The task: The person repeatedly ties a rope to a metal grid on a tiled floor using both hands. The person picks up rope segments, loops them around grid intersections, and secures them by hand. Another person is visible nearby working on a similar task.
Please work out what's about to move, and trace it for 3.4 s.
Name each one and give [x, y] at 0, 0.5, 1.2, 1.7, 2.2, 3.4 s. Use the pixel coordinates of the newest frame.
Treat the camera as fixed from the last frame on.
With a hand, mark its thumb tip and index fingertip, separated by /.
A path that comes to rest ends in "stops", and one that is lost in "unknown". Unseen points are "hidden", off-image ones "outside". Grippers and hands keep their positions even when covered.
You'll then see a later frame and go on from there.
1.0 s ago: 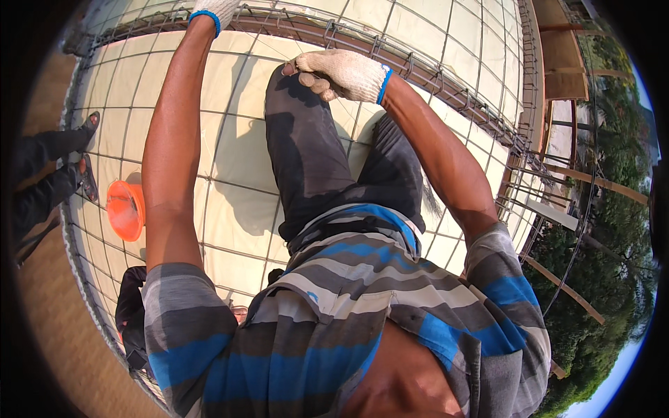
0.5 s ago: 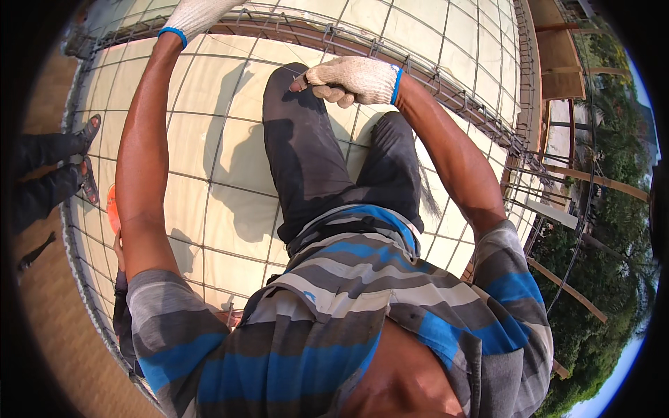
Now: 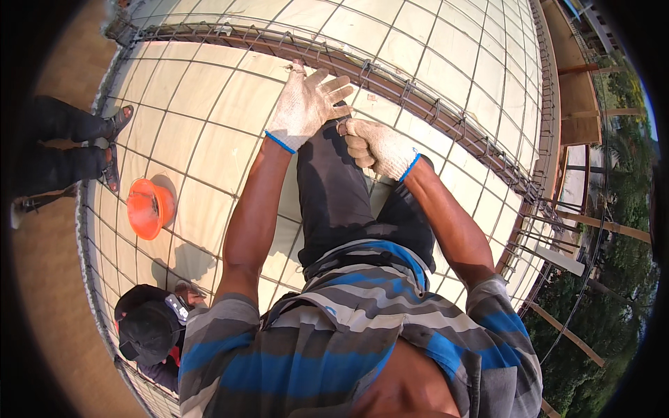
thin metal tie wire: [340, 119] [342, 123] [353, 202] [360, 205] [263, 112] [266, 140]
left hand: [293, 61]/[327, 71] [344, 127]/[344, 141] [344, 208]/[333, 214] [337, 228]/[329, 204] [267, 113]/[258, 109] [263, 138]/[263, 150]
right hand: [347, 123]/[341, 136] [388, 150]/[377, 136] [369, 222]/[375, 203] [372, 221]/[351, 215] [296, 123]/[293, 106] [298, 156]/[298, 153]

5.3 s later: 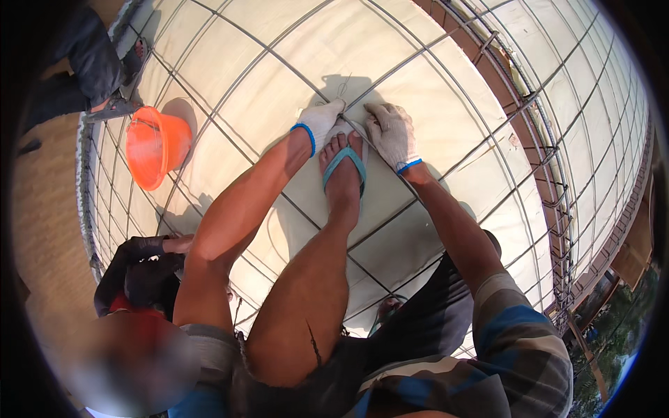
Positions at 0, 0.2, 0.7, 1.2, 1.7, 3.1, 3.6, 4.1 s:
left hand: [341, 99]/[345, 108] [341, 96]/[347, 104] [335, 114]/[337, 107] [340, 117]/[342, 110] [337, 104]/[337, 99] [338, 122]/[332, 120] [335, 103]/[343, 89] [316, 100]/[323, 91]
right hand: [365, 113]/[365, 100] [346, 109]/[339, 97] [349, 119]/[355, 114] [339, 100]/[351, 100] [345, 123]/[350, 122] [345, 113]/[349, 107] [382, 141]/[384, 138] [384, 150]/[388, 144]

